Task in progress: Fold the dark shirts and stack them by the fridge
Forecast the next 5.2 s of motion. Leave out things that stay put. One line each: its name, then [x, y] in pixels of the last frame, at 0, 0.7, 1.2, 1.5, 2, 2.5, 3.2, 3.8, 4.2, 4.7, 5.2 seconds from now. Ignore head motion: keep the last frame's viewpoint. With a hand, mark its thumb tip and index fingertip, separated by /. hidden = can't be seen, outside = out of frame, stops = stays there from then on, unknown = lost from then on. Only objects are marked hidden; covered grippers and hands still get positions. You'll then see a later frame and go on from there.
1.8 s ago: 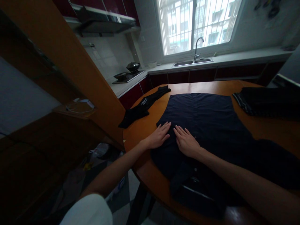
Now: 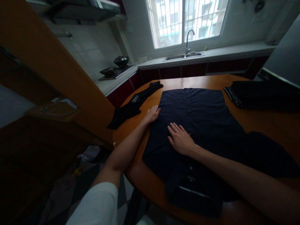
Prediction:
left hand: [160, 109]/[159, 106] [167, 117]/[169, 112] [157, 108]/[159, 105] [169, 116]/[172, 113] [171, 119]/[174, 114] [170, 118]/[174, 113] [165, 114]/[164, 109] [166, 115]/[169, 110] [163, 113]/[165, 109] [165, 113]/[166, 110] [163, 111]/[164, 109]

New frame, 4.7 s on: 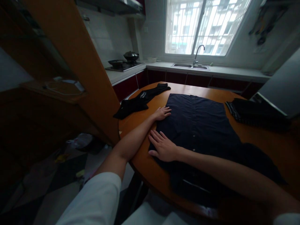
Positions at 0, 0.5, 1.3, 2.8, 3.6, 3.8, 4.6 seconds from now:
navy button-up shirt: [194, 133] [194, 133] [185, 131] [184, 131] [184, 129] stops
left hand: [171, 114]/[172, 111] [169, 111]/[171, 110] [184, 125]/[186, 120] [221, 159]/[232, 156] [231, 137]/[236, 135] [224, 132]/[221, 128] [238, 172]/[251, 161]
right hand: [148, 153]/[148, 136] [170, 169]/[160, 147] [265, 161]/[269, 158] [238, 135]/[237, 138] [236, 134]/[234, 136] stops

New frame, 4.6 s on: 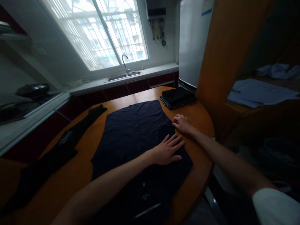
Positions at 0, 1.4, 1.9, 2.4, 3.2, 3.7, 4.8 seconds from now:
left hand: [182, 159]/[186, 142] [169, 141]/[170, 132] [168, 139]/[169, 132] [168, 140]/[170, 132] [162, 142]/[164, 134] [163, 147]/[168, 137] [166, 140]/[167, 130]
right hand: [173, 123]/[173, 124] [174, 123]/[177, 127] [174, 121]/[177, 123] [174, 122]/[176, 124] [178, 121]/[179, 124] [176, 125]/[175, 126] [180, 122]/[177, 122]

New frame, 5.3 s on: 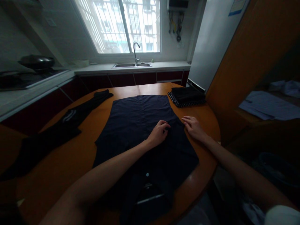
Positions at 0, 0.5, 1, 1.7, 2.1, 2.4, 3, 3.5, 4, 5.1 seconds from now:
left hand: [166, 131]/[171, 129] [166, 131]/[171, 130] [177, 145]/[183, 136] [178, 147]/[182, 137] [179, 136]/[181, 127] [180, 136]/[183, 126] [179, 133]/[182, 125] [182, 123]/[186, 123] [182, 125]/[182, 125] [184, 120]/[185, 122]
right hand: [184, 122]/[180, 120] [184, 123]/[180, 121] [187, 122]/[184, 120] [183, 124]/[184, 124] [183, 123]/[184, 123] [189, 121]/[187, 122] [188, 148]/[186, 144] [188, 152]/[185, 151] [189, 153]/[185, 150] [192, 153]/[187, 148]

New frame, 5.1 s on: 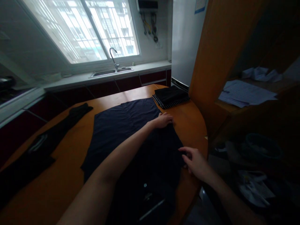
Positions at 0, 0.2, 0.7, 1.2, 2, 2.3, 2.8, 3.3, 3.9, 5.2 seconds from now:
left hand: [171, 122]/[172, 123] [169, 116]/[172, 115] [141, 126]/[144, 121] [96, 143]/[100, 137] [92, 144]/[97, 141] [94, 145]/[99, 141] [94, 144]/[98, 140] [94, 144]/[99, 141] [100, 146]/[106, 141] [118, 156]/[117, 146]
right hand: [183, 155]/[178, 151] [186, 154]/[182, 152] [163, 135]/[162, 124] [155, 118]/[155, 113] [157, 136]/[158, 140] [149, 139]/[148, 140] [165, 111]/[160, 108] [169, 108]/[169, 103] [154, 132]/[151, 124] [161, 132]/[165, 121]

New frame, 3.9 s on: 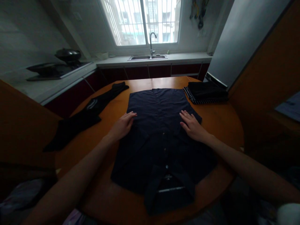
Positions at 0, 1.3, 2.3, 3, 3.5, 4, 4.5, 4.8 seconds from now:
left hand: [134, 119]/[138, 116] [145, 133]/[145, 124] [141, 128]/[139, 120] [146, 131]/[144, 121] unknown
right hand: [182, 123]/[179, 114] [188, 125]/[193, 116] [178, 131]/[177, 131] [181, 125]/[184, 116] [177, 129]/[181, 117] [184, 119]/[187, 109] [187, 118]/[189, 111] [206, 107]/[205, 104]

